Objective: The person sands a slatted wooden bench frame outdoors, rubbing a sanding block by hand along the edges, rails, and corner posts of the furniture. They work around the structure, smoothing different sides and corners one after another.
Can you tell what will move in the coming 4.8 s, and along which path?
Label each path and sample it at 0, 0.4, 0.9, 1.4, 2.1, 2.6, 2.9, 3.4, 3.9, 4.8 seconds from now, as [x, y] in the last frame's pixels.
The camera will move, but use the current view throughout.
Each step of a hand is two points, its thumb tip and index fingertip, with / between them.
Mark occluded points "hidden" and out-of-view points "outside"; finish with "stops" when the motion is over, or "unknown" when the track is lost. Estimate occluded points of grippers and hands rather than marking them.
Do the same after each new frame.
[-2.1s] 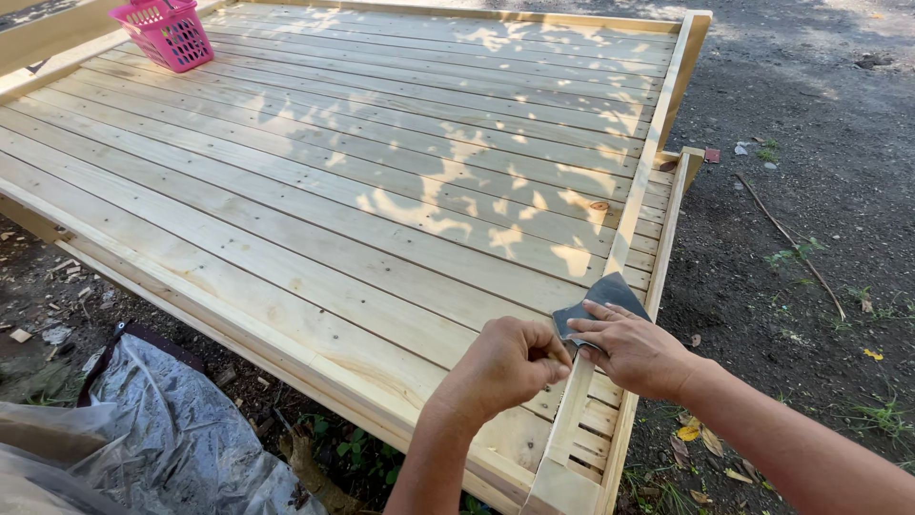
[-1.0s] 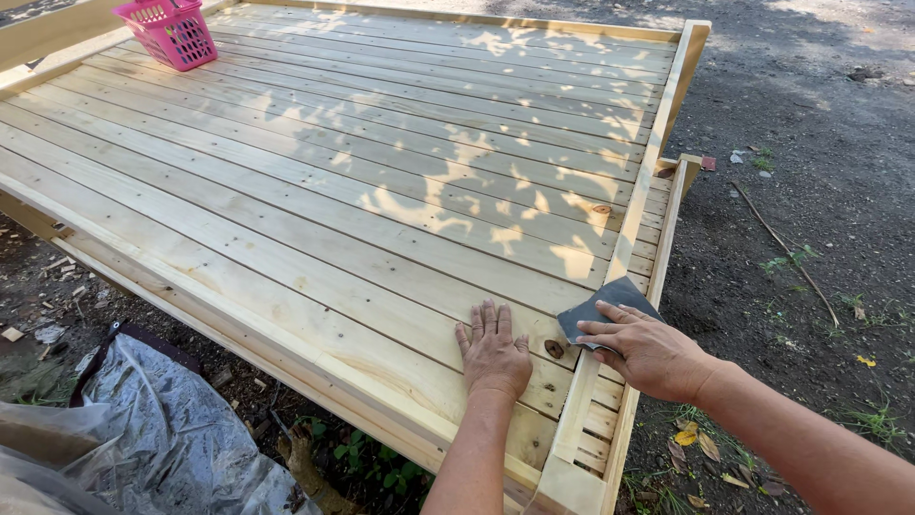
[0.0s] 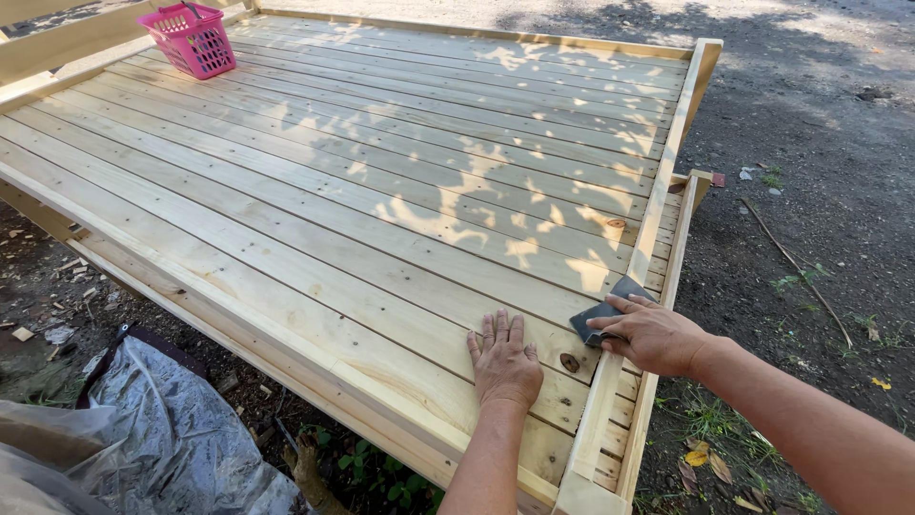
dark gray sandpaper sheet: [609, 310] [617, 305] [619, 314] [621, 323] [618, 313] [589, 381] [606, 345] [593, 404] [585, 402] [598, 349]
left hand: [533, 344]/[517, 313] [529, 342]/[514, 313] [531, 344]/[516, 312] [532, 342]/[516, 312] [530, 342]/[514, 311] [525, 336]/[515, 312] [514, 327]/[516, 318] [516, 338]/[519, 320] [506, 417]/[505, 410] [487, 413]/[492, 409]
right hand: [602, 347]/[591, 334] [612, 348]/[592, 327] [603, 356]/[593, 336] [603, 366]/[592, 346] [601, 357]/[591, 334] [586, 432]/[564, 413] [586, 400]/[575, 386] [577, 465]/[568, 448] [572, 453]/[556, 435] [584, 397]/[561, 371]

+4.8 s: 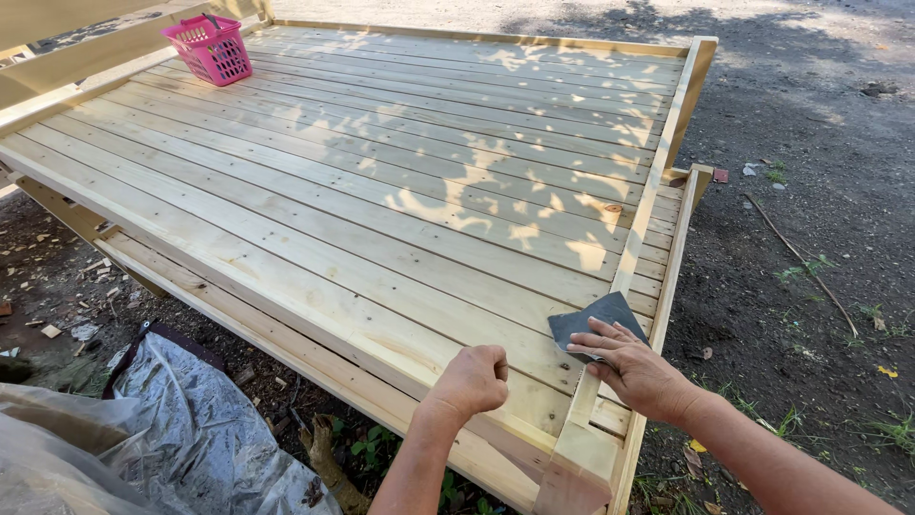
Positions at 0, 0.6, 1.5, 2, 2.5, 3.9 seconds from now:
dark gray sandpaper sheet: [598, 325] [588, 354] [576, 375] [574, 404] [587, 410] [606, 375]
left hand: [494, 386]/[498, 383] [509, 392]/[509, 381] [505, 376]/[475, 394] [544, 333]/[537, 334] [540, 329]/[537, 327] [574, 314]/[570, 294]
right hand: [585, 369]/[563, 347] [584, 408]/[558, 379] [577, 422]/[552, 396] [590, 463]/[557, 435] [604, 476]/[567, 434] [606, 374]/[577, 376]

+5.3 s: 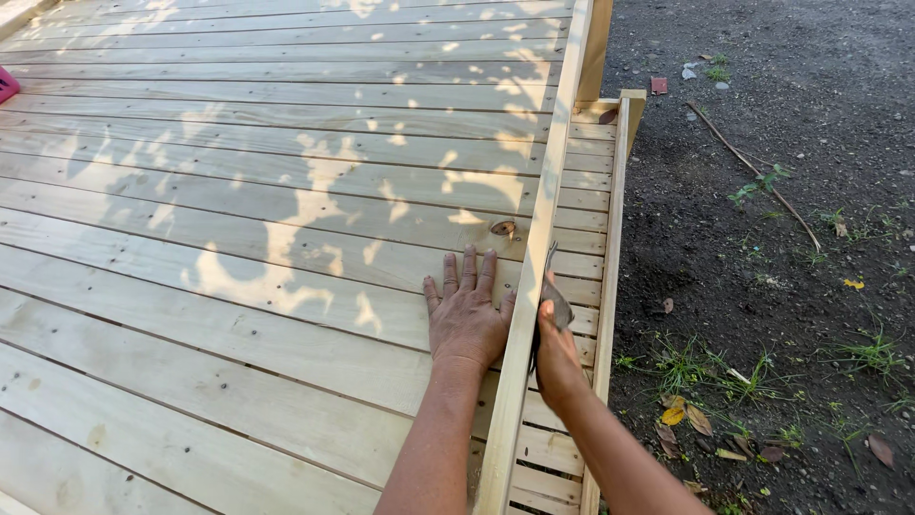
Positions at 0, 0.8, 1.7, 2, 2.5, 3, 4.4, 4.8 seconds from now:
dark gray sandpaper sheet: [552, 305] [573, 233] [572, 230] [538, 459] [528, 497] outside outside outside
left hand: [514, 292]/[491, 249] [522, 272]/[496, 232] [520, 269]/[496, 230] [519, 265]/[495, 227] [511, 285]/[503, 256] [504, 333]/[502, 307] [465, 435]/[462, 389] [450, 436]/[450, 403]
right hand: [550, 304]/[548, 281] [563, 225]/[533, 241] [559, 224]/[517, 229] [532, 416]/[528, 419] [515, 449]/[492, 451] [516, 499]/[480, 498] outside outside

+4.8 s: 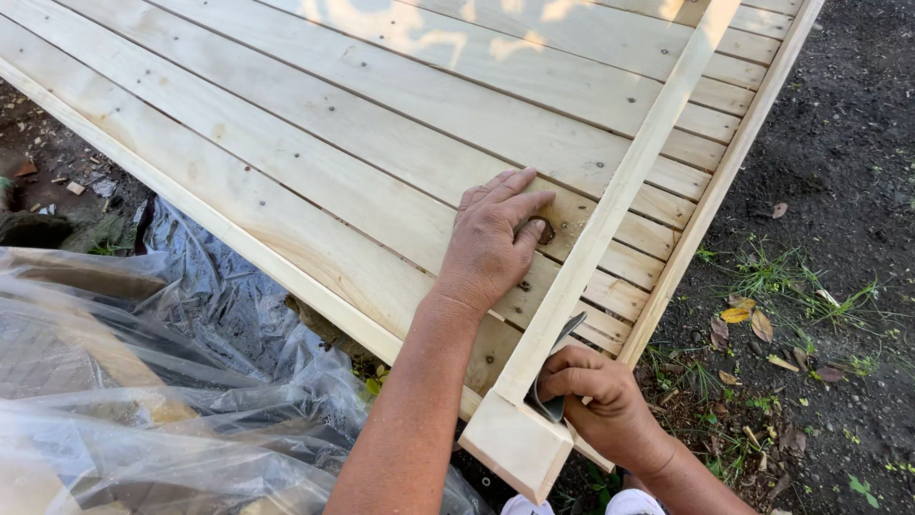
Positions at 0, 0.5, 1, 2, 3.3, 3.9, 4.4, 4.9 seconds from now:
dark gray sandpaper sheet: [550, 375] [541, 382] [542, 391] [544, 384] [536, 389] [536, 387] [522, 387] [544, 396]
left hand: [540, 224]/[548, 193] [526, 215]/[540, 195] [536, 212]/[542, 192] [544, 212]/[544, 192] [538, 215]/[540, 190] [520, 218]/[523, 195] [496, 214]/[500, 200] [573, 310]/[536, 231]
right hand: [557, 401]/[538, 396] [560, 411]/[538, 404] [558, 428]/[543, 427] [569, 424]/[549, 420] [545, 397]/[527, 390] [541, 399]/[532, 359] [527, 406]/[511, 361] [542, 407]/[520, 390]

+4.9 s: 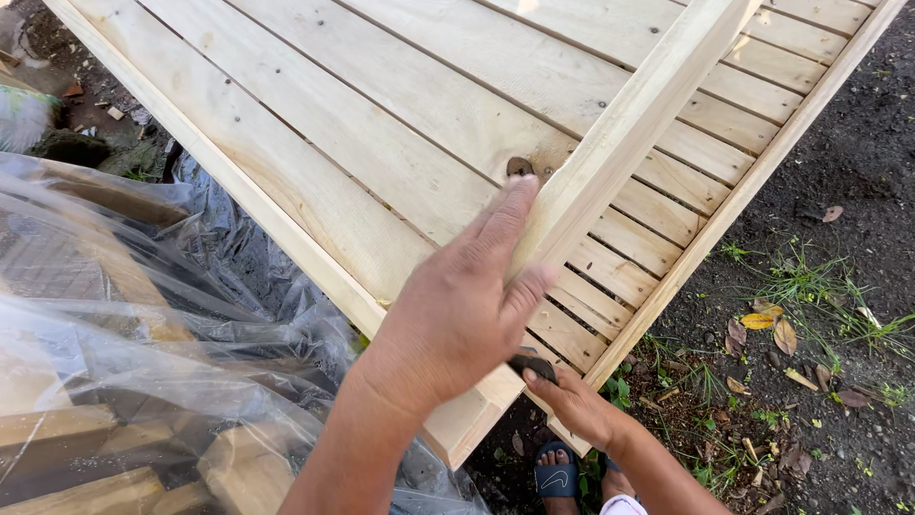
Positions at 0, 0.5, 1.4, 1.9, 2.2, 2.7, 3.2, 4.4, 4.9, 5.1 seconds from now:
left hand: [555, 258]/[528, 167] [612, 389]/[638, 269] [592, 343]/[618, 301] [590, 327]/[604, 312] [591, 324]/[599, 318] [587, 328]/[600, 322] [593, 331]/[607, 321] [584, 335]/[610, 318] [602, 353]/[601, 331] [591, 336]/[601, 331]
right hand: [527, 375]/[509, 357] [528, 366]/[510, 352] [518, 374]/[505, 349] [536, 353]/[543, 323] [543, 350]/[548, 322] [546, 349]/[550, 321] [552, 349]/[554, 322] [554, 346]/[553, 325] [567, 345]/[563, 324] [567, 343]/[562, 323]

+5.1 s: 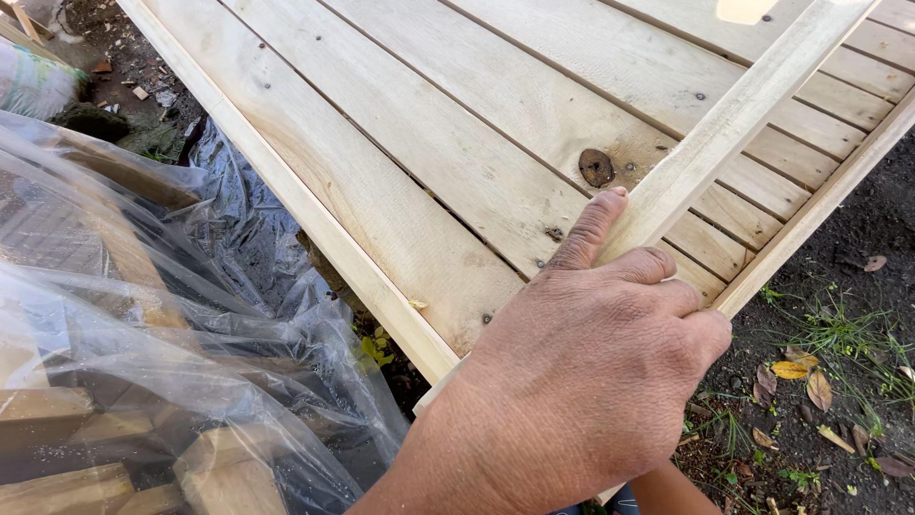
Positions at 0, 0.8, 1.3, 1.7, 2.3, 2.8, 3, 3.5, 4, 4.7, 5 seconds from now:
dark gray sandpaper sheet: hidden hidden [562, 470] [685, 464] [814, 446] [586, 428] [611, 410] [628, 384] [627, 398] hidden hidden
left hand: [667, 372]/[678, 367] [657, 354]/[679, 363] [655, 350]/[671, 356] [670, 417]/[651, 410] [687, 331]/[712, 303] [560, 256]/[576, 226] [538, 257]/[544, 232] [519, 280]/[538, 253] [541, 298]/[547, 252] [587, 386]/[616, 365] [601, 409]/[611, 396]
right hand: [591, 373]/[585, 350] [573, 407]/[563, 387] [581, 401]/[575, 393] [733, 440]/[697, 411] [796, 464]/[803, 363] [575, 445]/[581, 372] [607, 484]/[619, 368] [608, 459]/[611, 335] [617, 442]/[603, 351] [570, 382]/[560, 349] [600, 346]/[557, 328]

